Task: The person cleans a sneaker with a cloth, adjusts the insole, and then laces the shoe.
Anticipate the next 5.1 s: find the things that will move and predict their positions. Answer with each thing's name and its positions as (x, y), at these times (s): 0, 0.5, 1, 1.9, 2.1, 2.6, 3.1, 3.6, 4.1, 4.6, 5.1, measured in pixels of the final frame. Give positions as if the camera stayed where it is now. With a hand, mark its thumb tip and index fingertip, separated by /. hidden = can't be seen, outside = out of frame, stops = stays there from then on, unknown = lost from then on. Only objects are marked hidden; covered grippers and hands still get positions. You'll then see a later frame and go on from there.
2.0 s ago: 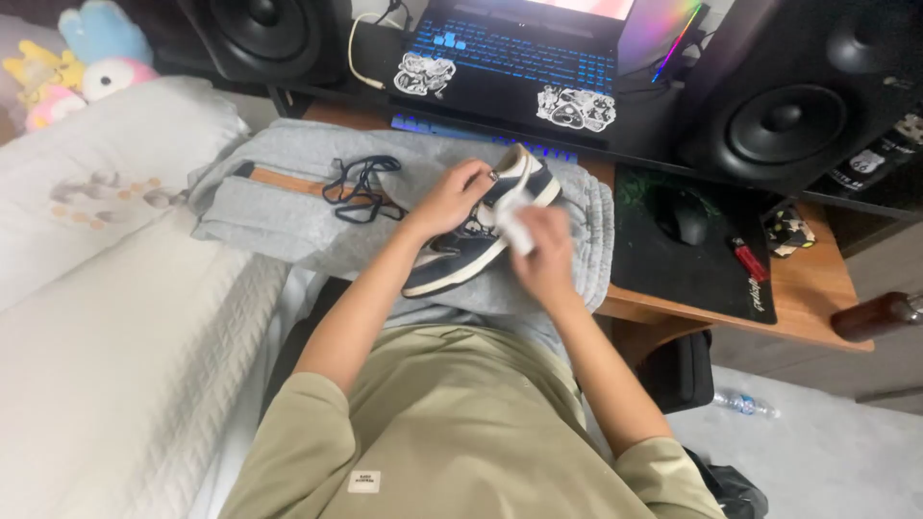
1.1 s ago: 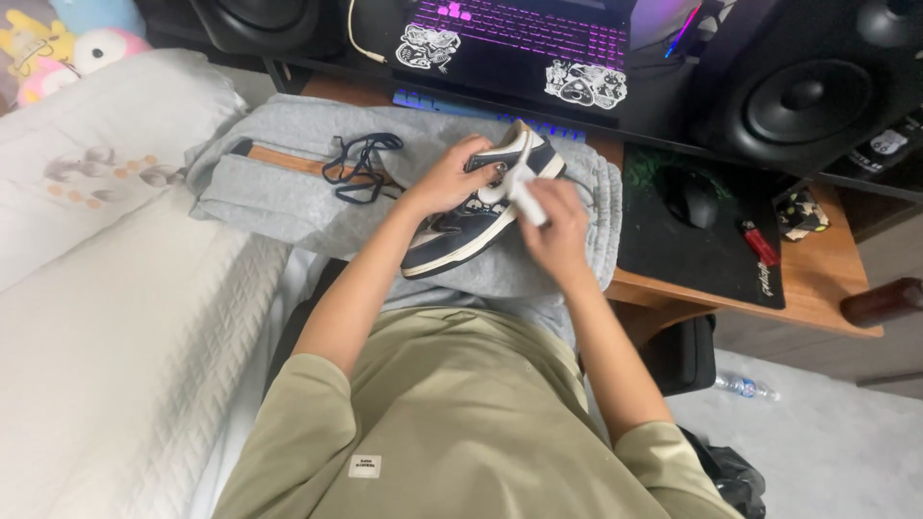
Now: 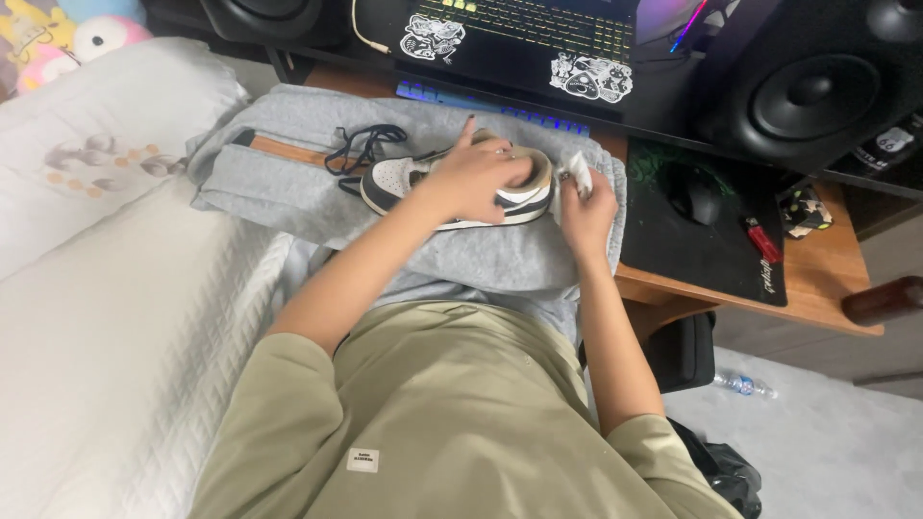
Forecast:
navy and white sneaker: (456, 187) (461, 167) (505, 185) (487, 189) (489, 179) (502, 176) (502, 191) (488, 186) (485, 187) (494, 189) (491, 193)
white cleaning cloth: (573, 177) (584, 174) (560, 210) (517, 213) (523, 197) (472, 236) (467, 218) (488, 210) (499, 189) (488, 208) (551, 167)
left hand: (501, 212)/(519, 182) (513, 211)/(531, 185) (490, 239)/(508, 204) (483, 274)/(467, 249) (471, 261)/(456, 238) (458, 254)/(452, 231) (454, 249)/(452, 226) (437, 250)/(441, 227) (464, 197)/(465, 193) (472, 211)/(476, 198) (468, 228)/(470, 206)
right hand: (570, 180)/(576, 172) (578, 186)/(581, 171) (547, 208)/(552, 196) (507, 215)/(507, 200) (513, 207)/(524, 190) (468, 241)/(471, 226) (469, 222)/(469, 207) (494, 216)/(489, 204) (506, 199)/(502, 188) (494, 215)/(485, 200) (558, 166)/(562, 161)

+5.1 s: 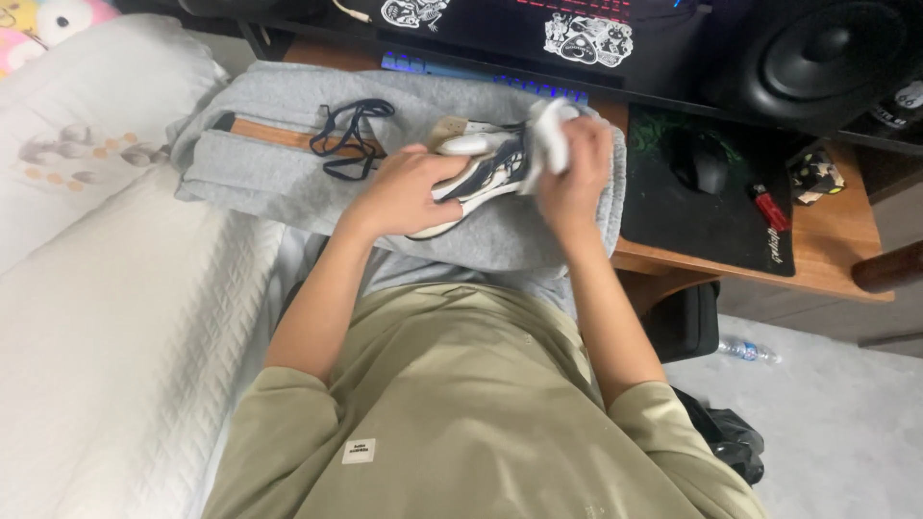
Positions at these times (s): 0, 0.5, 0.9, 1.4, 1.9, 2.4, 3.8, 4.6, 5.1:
navy and white sneaker: (485, 169) (482, 176) (486, 175) (479, 178) (476, 162) (470, 159) (462, 162) (469, 160) (474, 152)
white cleaning cloth: (547, 138) (570, 143) (561, 163) (589, 155) (560, 174) (535, 169) (483, 130) (573, 156) (567, 149)
left hand: (461, 207)/(463, 184) (458, 225)/(435, 183) (487, 211)/(445, 181) (470, 207)/(488, 196) (462, 194)/(474, 192) (465, 186)/(460, 181) (444, 158)/(448, 135) (426, 141)/(473, 108) (461, 91)/(454, 80)
right hand: (555, 136)/(558, 131) (572, 155)/(582, 123) (576, 168)/(561, 144) (602, 167)/(594, 138) (575, 164)/(571, 157) (560, 158)/(538, 142) (520, 112)/(501, 103) (591, 153)/(581, 148) (603, 150)/(605, 136)

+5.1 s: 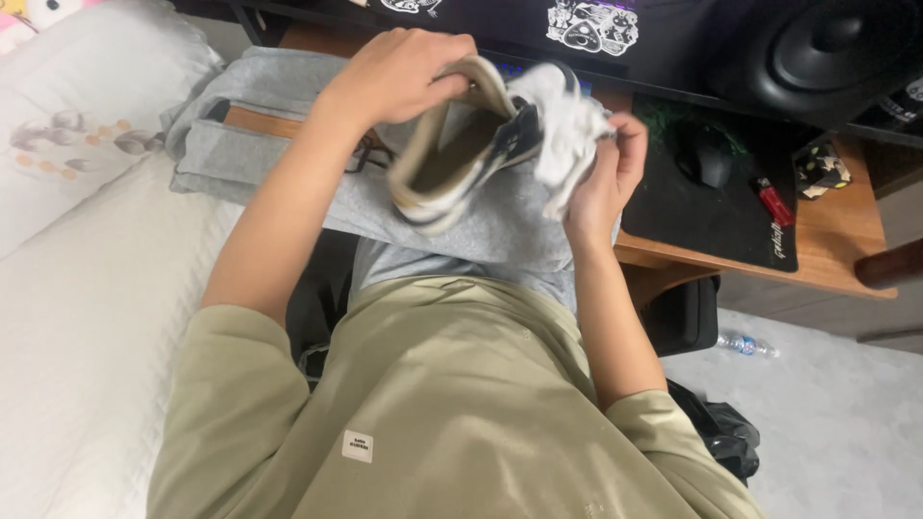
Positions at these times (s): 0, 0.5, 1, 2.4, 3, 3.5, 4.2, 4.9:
navy and white sneaker: (473, 144) (475, 136) (467, 146) (457, 148) (455, 144) stops
white cleaning cloth: (568, 141) (538, 275) (562, 233) (573, 246) (570, 246) stops
tan insole with black underside: (459, 150) (468, 160) (476, 139) hidden hidden hidden hidden hidden
left hand: (460, 82)/(452, 70) (459, 80)/(439, 70) (426, 74)/(397, 69) (521, 153)/(520, 157) (507, 159)/(514, 159) (526, 157)/(514, 158) (504, 157)/(507, 163) (501, 143)/(508, 150)
right hand: (605, 143)/(607, 129) (502, 235)/(489, 182) (517, 210)/(527, 159) (518, 211)/(527, 156) (517, 208)/(529, 152) (519, 211)/(531, 157) (518, 207)/(546, 136) (519, 207)/(532, 155)

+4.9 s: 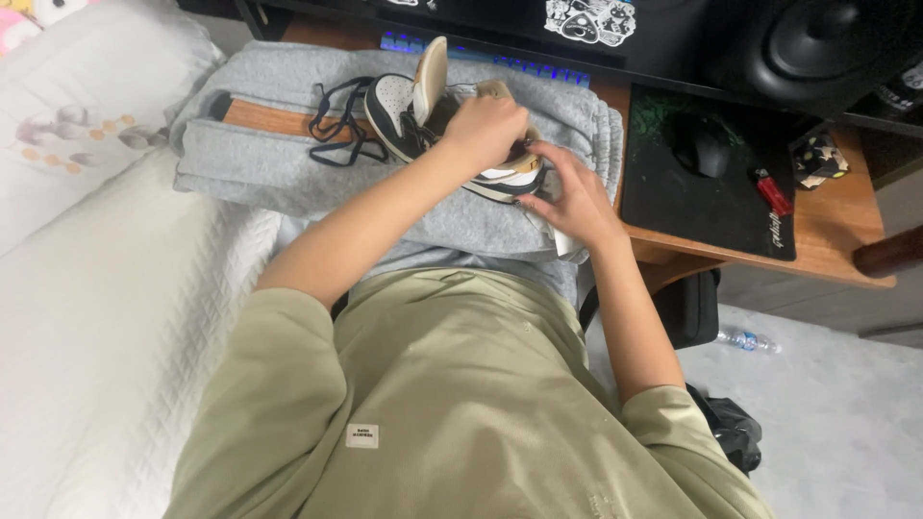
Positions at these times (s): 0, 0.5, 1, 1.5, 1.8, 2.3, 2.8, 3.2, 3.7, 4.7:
navy and white sneaker: (453, 136) (455, 137) (450, 136) (451, 138) (451, 136) (462, 127) (438, 111) (440, 112) (446, 98) (440, 100)
white cleaning cloth: (564, 241) (565, 243) (564, 243) (563, 242) (562, 242) (558, 236) (525, 226) (509, 224) (523, 231) (555, 246)
tan insole with black underside: hidden hidden hidden hidden (511, 145) (493, 115) (474, 88) (434, 76) (532, 117) (518, 117)
left hand: (501, 137)/(508, 144) (505, 136)/(510, 145) (503, 149)/(513, 142) (499, 153)/(515, 145) (493, 152)/(515, 139) (491, 109)/(508, 105) (478, 75)/(487, 68) (439, 60)/(451, 65) (609, 265)/(621, 250) (490, 223)/(454, 143)
right hand: (518, 199)/(531, 148) (516, 200)/(531, 148) (517, 202)/(530, 145) (516, 201)/(527, 144) (516, 201)/(527, 143) (519, 191)/(545, 136) (477, 177)/(519, 118) (464, 174)/(502, 130) (494, 150)/(516, 104) (535, 173)/(523, 166)

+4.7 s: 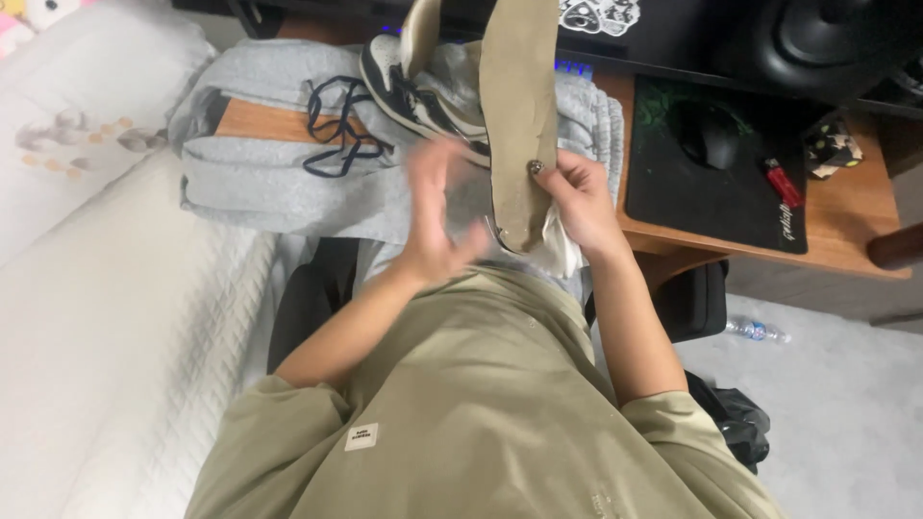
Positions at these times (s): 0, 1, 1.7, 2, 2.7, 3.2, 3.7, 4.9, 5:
white cleaning cloth: (558, 245) (471, 214) (506, 179) (552, 134) (548, 121) (553, 81) (488, 134) (521, 123) (490, 130)
tan insole with black underside: (519, 112) (448, 117) (493, 119) (496, 119) (501, 154) (494, 175) (498, 180) (495, 134) (485, 111)
left hand: (491, 224)/(453, 142) (431, 129)/(480, 112) (464, 122)/(485, 114) (483, 119)/(493, 88) (482, 140)/(526, 149) (473, 152)/(526, 177) (473, 147)/(517, 198) (457, 138)/(477, 120) (445, 127)/(486, 105)
right hand: (537, 170)/(525, 163) (487, 228)/(466, 218) (505, 169)/(505, 163) (563, 139)/(560, 122) (571, 123)/(549, 102) (569, 94)/(550, 84) (479, 171)/(488, 121) (543, 140)/(525, 102) (501, 169)/(476, 140)

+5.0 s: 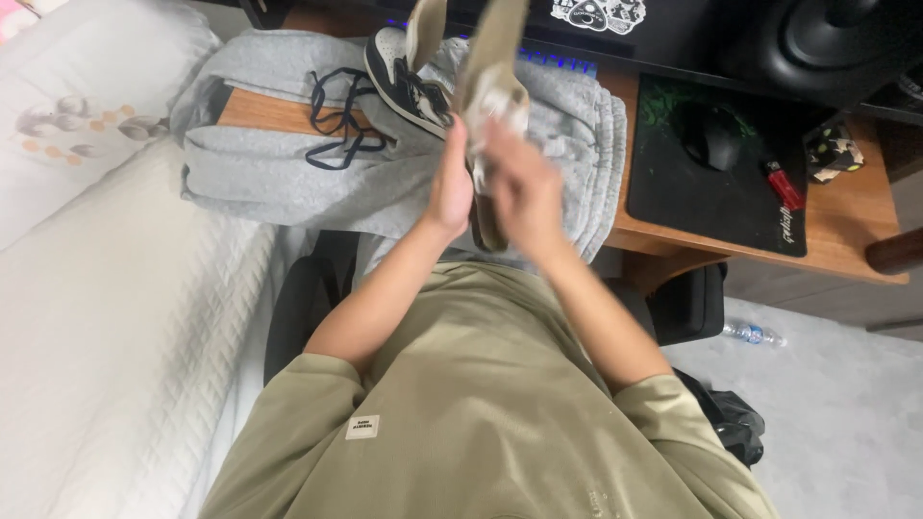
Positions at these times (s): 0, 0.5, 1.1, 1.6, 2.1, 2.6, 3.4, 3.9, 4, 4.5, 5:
white cleaning cloth: (495, 127) (530, 116) (537, 185) (483, 221) (500, 247) (474, 185) (506, 174) (558, 85) (538, 114) (554, 110) (444, 257)
tan insole with black underside: (490, 108) (478, 104) (419, 89) (388, 95) (385, 101) (486, 119) (481, 129) (505, 178) (493, 170) (509, 201) (455, 127)
left hand: (450, 123)/(491, 102) (435, 118)/(476, 97) (383, 111)/(419, 79) (363, 82)/(408, 54) (342, 89)/(398, 65) (483, 146)/(458, 91) (450, 177)/(465, 171) (464, 224)/(491, 215) (464, 220)/(480, 220) (467, 238)/(512, 214) (426, 160)/(460, 174)
right hand: (505, 166)/(481, 136) (558, 131)/(539, 103) (572, 174)/(541, 160) (527, 204)/(494, 210) (491, 225)/(489, 223) (486, 178)/(499, 153) (538, 173)/(519, 151) (575, 81)/(559, 63) (587, 102)/(548, 75) (576, 99)/(548, 67) (465, 286)/(436, 258)

